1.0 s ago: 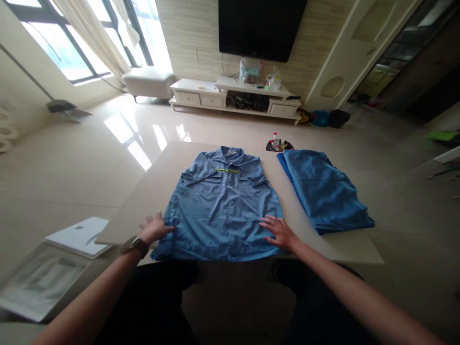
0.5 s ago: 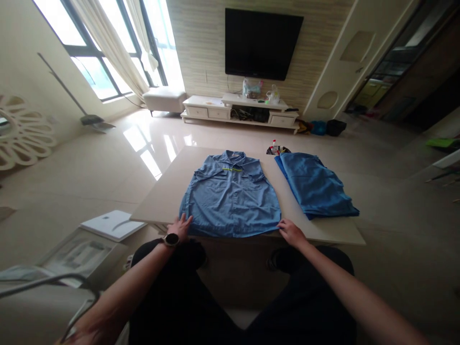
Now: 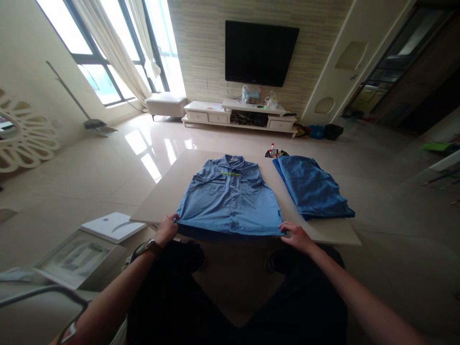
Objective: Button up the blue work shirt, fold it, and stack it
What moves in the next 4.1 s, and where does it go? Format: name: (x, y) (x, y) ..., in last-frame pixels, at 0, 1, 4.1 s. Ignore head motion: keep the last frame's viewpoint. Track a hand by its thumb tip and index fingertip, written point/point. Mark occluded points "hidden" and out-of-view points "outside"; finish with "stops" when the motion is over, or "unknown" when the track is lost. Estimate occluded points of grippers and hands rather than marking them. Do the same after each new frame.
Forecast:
blue work shirt: (230, 199) (233, 205) (311, 194)
left hand: (174, 225)/(180, 220) (175, 188)/(174, 187) unknown
right hand: (284, 234)/(280, 233) (286, 196)/(289, 197) (326, 161)/(335, 160)

